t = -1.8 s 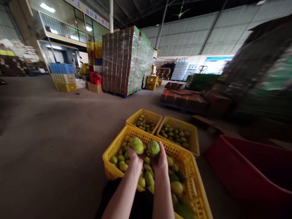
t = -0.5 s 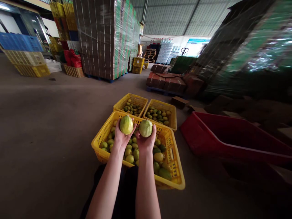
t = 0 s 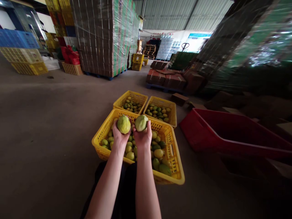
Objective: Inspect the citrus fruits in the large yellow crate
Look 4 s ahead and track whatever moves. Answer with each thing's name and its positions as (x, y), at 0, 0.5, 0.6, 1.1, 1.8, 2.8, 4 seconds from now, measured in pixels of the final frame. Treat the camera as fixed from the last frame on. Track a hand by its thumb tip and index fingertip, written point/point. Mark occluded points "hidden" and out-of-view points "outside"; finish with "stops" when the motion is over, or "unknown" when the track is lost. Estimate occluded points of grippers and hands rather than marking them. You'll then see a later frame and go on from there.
bumpy yellow-green lemon: (124, 125) (128, 129) (127, 128) (123, 125) (122, 124) (134, 130) (132, 125)
bumpy green lemon: (141, 123) (142, 130) (143, 130) (141, 123) (139, 123) (156, 133) (150, 127)
left hand: (118, 119)/(123, 114) (123, 115)/(127, 118) (123, 116)/(126, 118) (119, 121)/(120, 118) (117, 121)/(119, 118) (129, 126)/(131, 123) (126, 124)/(133, 118)
right hand: (148, 119)/(142, 119) (151, 122)/(142, 122) (152, 122)/(142, 121) (147, 121)/(145, 120) (147, 118)/(140, 118) (161, 125)/(156, 125) (155, 123)/(149, 122)

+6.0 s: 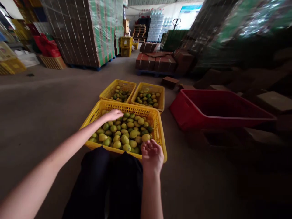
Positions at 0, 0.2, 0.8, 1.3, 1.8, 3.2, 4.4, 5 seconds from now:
pale yellow-green lemon: hidden hidden hidden (147, 143) (143, 146) (127, 122) (129, 117) (123, 119)
smooth yellow lemon: hidden hidden hidden hidden hidden (99, 116) (107, 113) (106, 113)
left hand: (110, 105)/(114, 107) (96, 127)/(96, 130) (98, 135)/(99, 136) (111, 131)/(113, 132) (137, 127)/(140, 125) (96, 106)/(103, 107) (103, 107)/(110, 104) (103, 110)/(109, 107)
right hand: (153, 142)/(153, 141) (154, 156)/(155, 156) (139, 125)/(139, 120) (142, 143)/(149, 139) (141, 145)/(144, 140) (134, 109)/(127, 110) (133, 113)/(130, 110) (127, 113)/(125, 114)

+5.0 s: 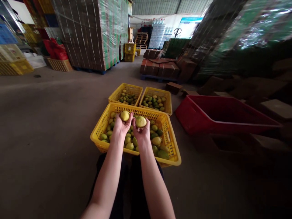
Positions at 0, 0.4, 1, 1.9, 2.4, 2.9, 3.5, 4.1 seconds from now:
pale yellow-green lemon: (141, 122) (141, 122) (140, 121) (139, 118) (147, 127) (145, 126) (139, 112) (136, 114)
smooth yellow lemon: (125, 116) (125, 115) (127, 113) (124, 112) (126, 122) (126, 121) (118, 108) (118, 106)
left hand: (122, 112)/(127, 109) (120, 111)/(123, 108) (121, 109)/(126, 106) (119, 107)/(126, 105) (124, 105)/(128, 114) (126, 111)/(128, 113) (116, 109)/(119, 101) (128, 114)/(113, 97)
right hand: (145, 116)/(142, 117) (146, 116)/(143, 117) (144, 116)/(141, 115) (146, 115)/(141, 114) (153, 118)/(149, 120) (149, 116)/(146, 118) (142, 112)/(139, 108) (131, 117)/(136, 111)

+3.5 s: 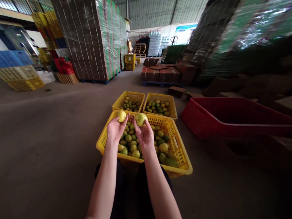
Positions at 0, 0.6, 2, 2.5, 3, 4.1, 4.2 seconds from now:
pale yellow-green lemon: (141, 119) (139, 121) (138, 127) (140, 122) (144, 126) (148, 129) (148, 130)
smooth yellow lemon: (121, 116) (121, 114) (112, 122) (121, 120) (118, 124) (120, 126) (121, 126)
left hand: (120, 117)/(122, 109) (130, 121)/(115, 107) (109, 116)/(114, 114) (116, 117)/(120, 112) (114, 120)/(118, 116) (115, 119)/(119, 112) (115, 120)/(119, 112)
right hand: (144, 119)/(141, 115) (133, 124)/(138, 118) (141, 121)/(140, 123) (146, 118)/(142, 119) (148, 119)/(142, 122) (153, 123)/(148, 120) (154, 124)/(148, 120)

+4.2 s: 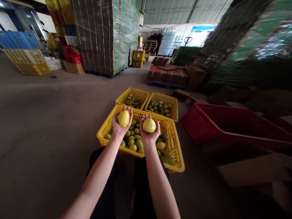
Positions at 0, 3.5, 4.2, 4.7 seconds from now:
left hand: (119, 112)/(124, 105) (124, 138)/(123, 136) (127, 118)/(128, 121) (116, 115)/(122, 114)

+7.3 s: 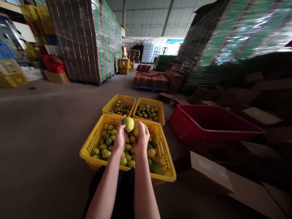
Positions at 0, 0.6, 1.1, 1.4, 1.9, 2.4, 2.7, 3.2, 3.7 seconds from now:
large yellow-green lemon: (128, 124) (123, 128) (129, 127) (126, 129) (122, 133) (120, 129) (120, 129) (115, 128) (117, 128)
oval greenish-yellow lemon: (138, 130) (138, 131) (140, 131) (139, 133) (135, 134) (131, 130) (129, 130) (135, 128) (130, 129)
left hand: (124, 121)/(128, 115) (117, 122)/(124, 125) (121, 122)/(127, 124) (121, 120)/(128, 121) (115, 122)/(123, 124) (115, 124)/(117, 122) (114, 123)/(117, 123) (112, 125)/(115, 120) (112, 121)/(117, 121)
right hand: (139, 121)/(139, 123) (144, 122)/(138, 123) (147, 123)/(140, 124) (145, 125)/(137, 126) (141, 125)/(133, 127) (134, 123)/(132, 124) (130, 122)/(132, 124) (141, 122)/(136, 124) (134, 119)/(130, 124)

